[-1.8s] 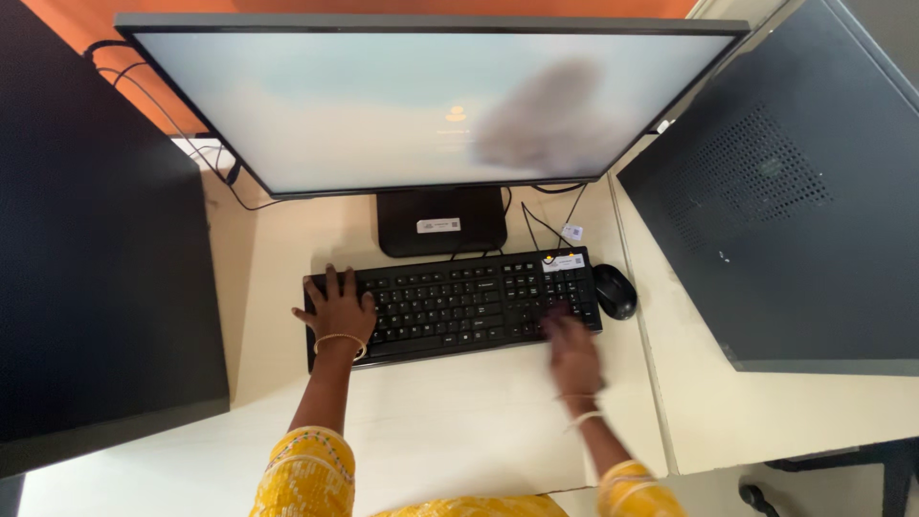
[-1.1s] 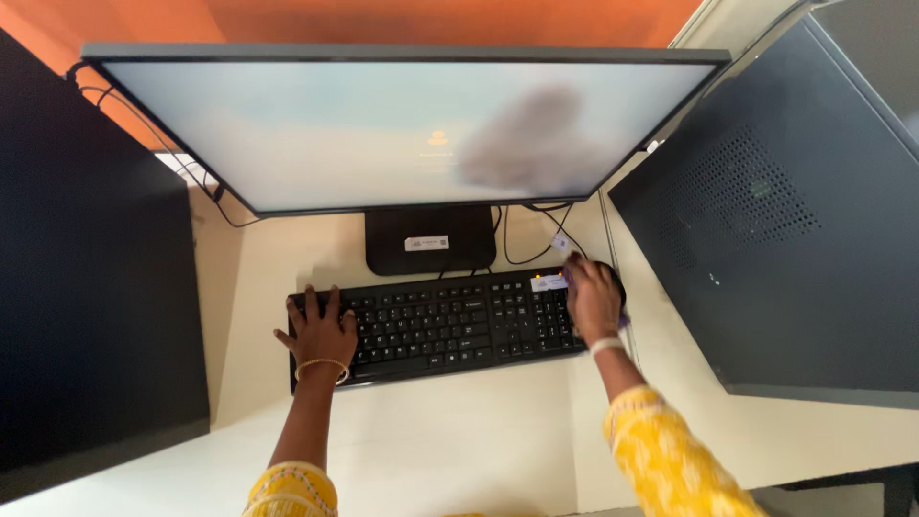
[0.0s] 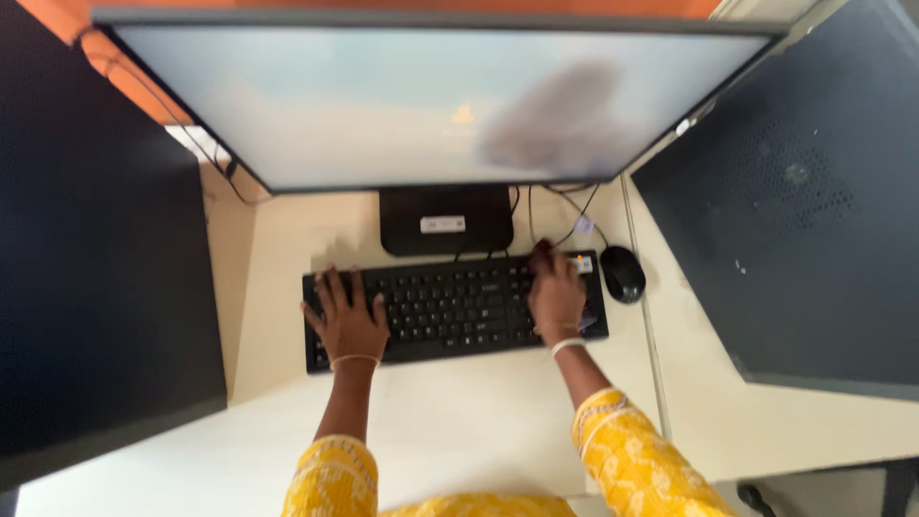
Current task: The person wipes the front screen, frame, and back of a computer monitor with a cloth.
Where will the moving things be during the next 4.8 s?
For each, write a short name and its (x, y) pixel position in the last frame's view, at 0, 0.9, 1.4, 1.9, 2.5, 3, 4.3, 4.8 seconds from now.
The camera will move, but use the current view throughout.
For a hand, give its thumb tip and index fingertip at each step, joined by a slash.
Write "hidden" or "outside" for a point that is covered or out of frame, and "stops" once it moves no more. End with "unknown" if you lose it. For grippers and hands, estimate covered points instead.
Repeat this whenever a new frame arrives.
purple and maroon checked cloth: (553, 276) (554, 275) (435, 280) (456, 241) (435, 246) (475, 237) (485, 232) (442, 238)
left hand: (378, 296)/(354, 267) (383, 314)/(357, 280) (358, 283)/(342, 265) (371, 208)/(374, 204) (391, 212)/(385, 207) (435, 262)/(417, 215) (432, 265)/(416, 220) (416, 257)/(402, 223)
right hand: (541, 278)/(536, 250) (541, 274)/(543, 248) (416, 284)/(396, 263) (430, 254)/(426, 234) (420, 262)/(410, 248) (456, 242)/(444, 215) (455, 256)/(448, 210) (428, 246)/(416, 215)

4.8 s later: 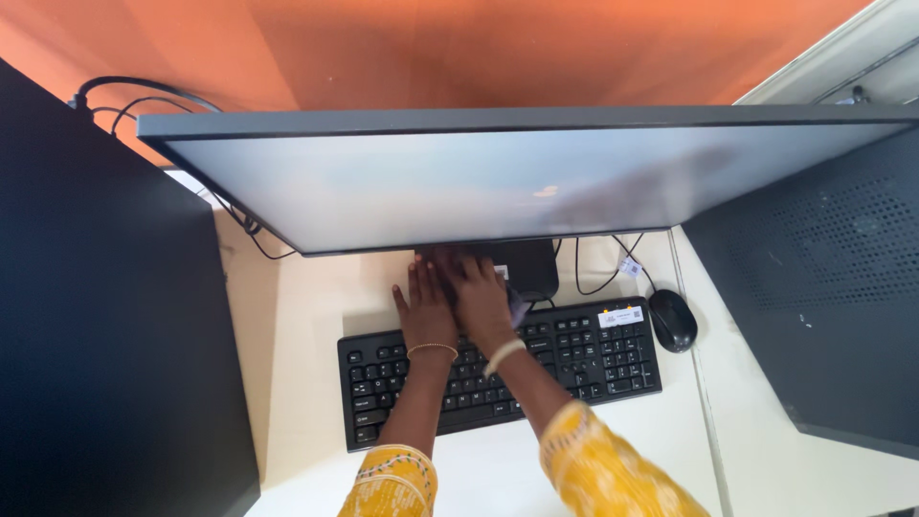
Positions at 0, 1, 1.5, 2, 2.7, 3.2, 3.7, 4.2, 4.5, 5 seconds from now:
purple and maroon checked cloth: (471, 283) (463, 269) (475, 266) (453, 269) (436, 268) (475, 265) (537, 254) (522, 263) (486, 267) (440, 262)
left hand: (440, 299)/(425, 262) (454, 306)/(422, 264) (447, 310)/(429, 273) (452, 314)/(429, 278) (443, 317)/(418, 283) (445, 312)/(414, 285) (440, 310)/(410, 286) (438, 312)/(409, 287) (443, 314)/(413, 288) (441, 321)/(412, 291)
right hand: (456, 291)/(444, 258) (468, 305)/(461, 273) (477, 287)/(471, 266) (455, 293)/(448, 270) (440, 306)/(434, 275) (475, 301)/(468, 273) (529, 291)/(527, 272) (518, 297)/(513, 268) (487, 305)/(481, 282) (451, 300)/(432, 252)

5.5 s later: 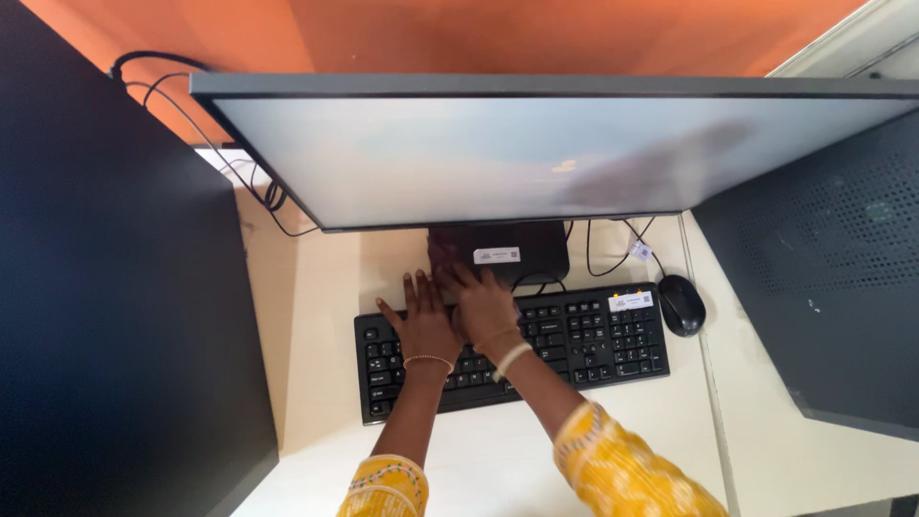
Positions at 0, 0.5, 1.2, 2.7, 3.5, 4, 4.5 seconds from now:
purple and maroon checked cloth: (447, 267) (452, 278) (536, 257) (477, 284) (532, 289) (546, 309) (566, 312)
left hand: (458, 312)/(426, 278) (456, 311)/(427, 278) (455, 307)/(424, 280) (448, 314)/(434, 298) (428, 297)/(420, 296) (429, 298)/(428, 289) (424, 298)/(420, 285)
right hand: (461, 317)/(443, 273) (466, 318)/(446, 285) (535, 298)/(521, 264) (490, 310)/(465, 293) (530, 320)/(520, 289) (551, 309)/(544, 309) (580, 342)/(566, 301)

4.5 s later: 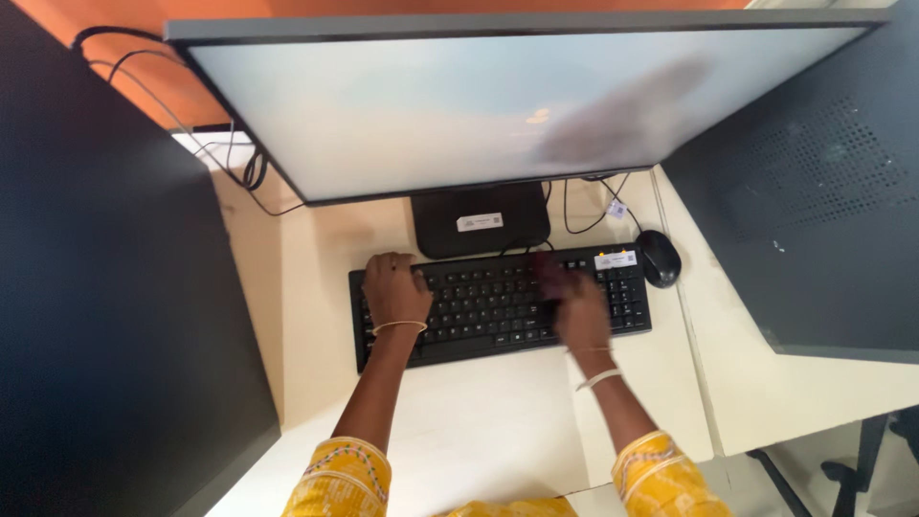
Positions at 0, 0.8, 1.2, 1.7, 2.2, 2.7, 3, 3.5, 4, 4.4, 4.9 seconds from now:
purple and maroon checked cloth: (551, 279) (514, 268) (502, 269) (497, 279) (484, 297) (495, 291) (490, 286) (488, 294) (488, 290) (491, 292) (504, 262)
left hand: (415, 272)/(410, 260) (489, 262)/(489, 262) (479, 250)/(487, 254) (479, 266)/(472, 253) (463, 360)/(471, 313) (443, 253)/(439, 246) (453, 280)/(438, 265) (427, 255)/(423, 259) (407, 280)/(402, 297) (434, 284)/(419, 293) (521, 309)/(495, 301)
right hand: (567, 306)/(551, 267) (532, 255)/(525, 255) (535, 273)/(540, 226) (536, 257)/(538, 242) (503, 322)/(496, 298) (525, 244)/(523, 253) (534, 237)/(528, 244) (513, 303)/(513, 298) (462, 335)/(467, 335) (441, 342)/(448, 336) (514, 243)/(509, 247)

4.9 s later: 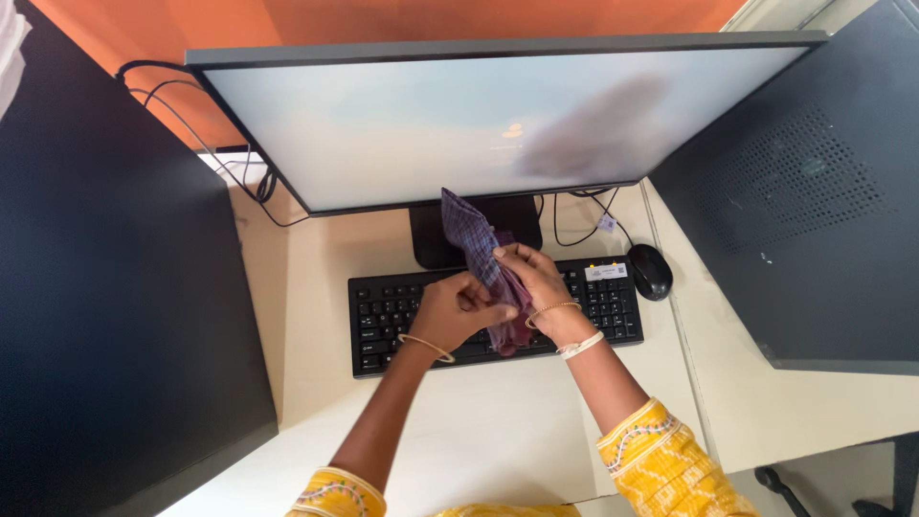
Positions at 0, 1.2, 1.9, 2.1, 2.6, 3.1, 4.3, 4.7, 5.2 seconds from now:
purple and maroon checked cloth: (491, 270) (475, 315) (481, 305) (481, 303) (479, 309) (479, 306) (537, 290) (478, 295) (463, 305)
left hand: (507, 315)/(483, 308) (400, 273)/(394, 250) (449, 310)/(414, 273) (425, 389)/(416, 333) (379, 375)/(376, 371) (394, 317)/(379, 290) (465, 309)/(458, 270) (389, 290)/(423, 313) (423, 312)/(388, 309)
right hand: (500, 251)/(496, 255) (564, 268)/(557, 238) (528, 277)/(536, 240) (551, 366)/(545, 313) (602, 338)/(597, 327) (558, 274)/(556, 248) (644, 276)/(657, 273) (473, 305)/(474, 293) (512, 296)/(538, 273)

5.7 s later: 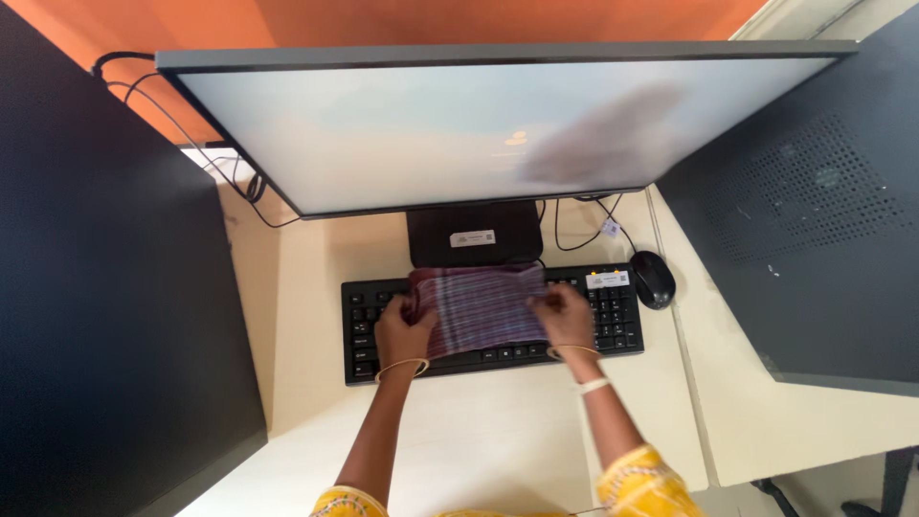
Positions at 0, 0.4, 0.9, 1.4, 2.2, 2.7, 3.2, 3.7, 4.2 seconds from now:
purple and maroon checked cloth: (480, 307) (491, 309) (519, 320) (478, 326) (510, 315) (472, 318) (542, 312) (598, 284) (601, 297)
left hand: (436, 312)/(418, 305) (373, 304)/(348, 290) (398, 317)/(383, 283) (408, 325)/(396, 285) (397, 331)/(379, 294) (396, 334)/(381, 297) (379, 335)/(362, 299) stops
right hand: (529, 301)/(539, 299) (453, 357)/(446, 303) (471, 336)/(469, 297) (425, 354)/(421, 312) (458, 340)/(462, 290) (421, 346)/(417, 303) (488, 324)/(493, 289) (556, 296)/(554, 259) (565, 318)/(558, 284)

